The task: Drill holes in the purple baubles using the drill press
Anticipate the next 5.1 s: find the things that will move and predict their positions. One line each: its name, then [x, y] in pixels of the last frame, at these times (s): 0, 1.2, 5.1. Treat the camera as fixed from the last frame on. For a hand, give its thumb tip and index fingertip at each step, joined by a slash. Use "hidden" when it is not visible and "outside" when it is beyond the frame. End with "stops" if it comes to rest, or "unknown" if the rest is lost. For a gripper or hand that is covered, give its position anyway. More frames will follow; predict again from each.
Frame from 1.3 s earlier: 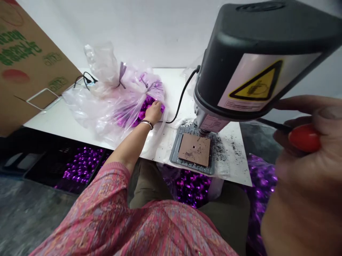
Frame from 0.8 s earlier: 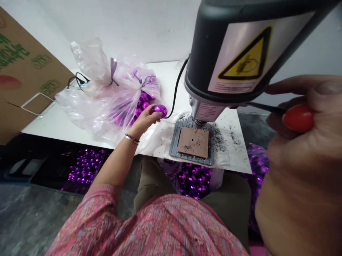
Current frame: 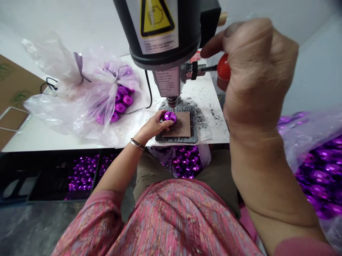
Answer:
drill press lever with red knob: [217, 68] [211, 90] hidden
left hand: [173, 121]/[171, 112] [181, 126]/[178, 112] [174, 122]/[169, 113]
right hand: [240, 16]/[224, 65] [215, 88]/[195, 79] unknown

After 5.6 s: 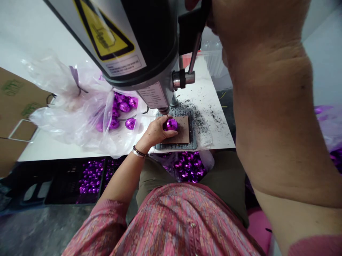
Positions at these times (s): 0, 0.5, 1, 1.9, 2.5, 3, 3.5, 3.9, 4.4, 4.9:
shiny purple bauble: [171, 125] [174, 125] [176, 124] [176, 124] [177, 141] hidden hidden hidden hidden hidden
shiny purple bauble: [130, 124] [130, 124] [130, 124] [130, 124] [130, 124] [130, 124] [131, 124] [164, 125] [168, 124] [173, 124]
drill press lever with red knob: hidden [202, 61] [200, 96] [193, 109] [210, 68] [209, 73] [208, 78] [199, 82] [200, 79] [198, 82]
left hand: [174, 133]/[172, 118] [178, 133]/[176, 120] [178, 132]/[176, 117] [179, 132]/[176, 118] [181, 153]/[179, 131] [125, 120]/[124, 118] [132, 126]/[133, 116] [167, 129]/[166, 118] [172, 128]/[170, 116] [178, 131]/[176, 120]

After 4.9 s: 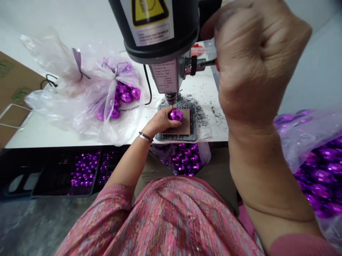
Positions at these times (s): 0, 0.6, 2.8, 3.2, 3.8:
tied plastic bag of purple baubles: [92, 95] [92, 95] [101, 103] [97, 111] [91, 119]
drill press lever with red knob: [213, 63] [208, 86] hidden hidden hidden
left hand: [179, 123]/[178, 112] [179, 123]/[178, 111] [76, 96]/[82, 97] [114, 131]/[117, 126] [121, 149]/[109, 144]
right hand: [236, 7]/[197, 40] [215, 85]/[196, 71] unknown

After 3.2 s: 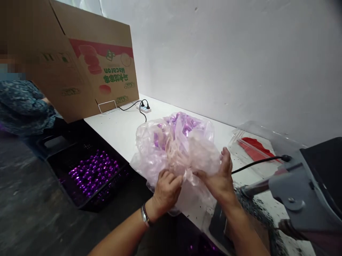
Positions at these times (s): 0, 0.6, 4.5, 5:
tied plastic bag of purple baubles: [176, 153] [165, 153] [162, 129] [160, 138]
left hand: [179, 181]/[183, 179] [159, 194]/[159, 184] unknown
right hand: [195, 165]/[220, 147] [184, 173]/[188, 164] [191, 150]/[203, 144] [191, 159]/[206, 152]

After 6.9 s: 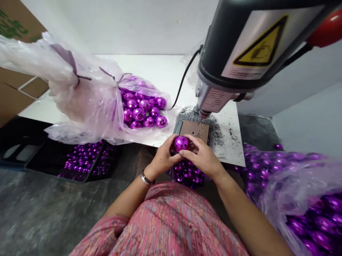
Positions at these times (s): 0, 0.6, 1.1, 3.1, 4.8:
shiny purple bauble: [181, 144] [187, 127] [190, 126] [196, 129] [196, 130]
drill press lever with red knob: [302, 51] [302, 51] [302, 51] [285, 70] [244, 116]
left hand: [183, 152]/[178, 136] [192, 128]/[186, 124] [195, 131]/[189, 122] [199, 136]/[197, 122] [200, 135]/[197, 123]
right hand: [179, 147]/[182, 136] [222, 139]/[217, 139] [230, 143]/[224, 143] outside/[291, 46] [250, 132]/[236, 116]

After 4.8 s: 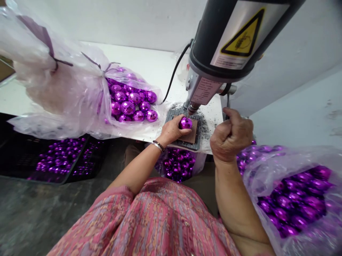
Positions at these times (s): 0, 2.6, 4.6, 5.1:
shiny purple bauble: hidden hidden [115, 113] [143, 114]
left hand: [190, 129]/[187, 118] [143, 148]/[149, 145] [123, 119]/[116, 108] [150, 119]/[137, 105]

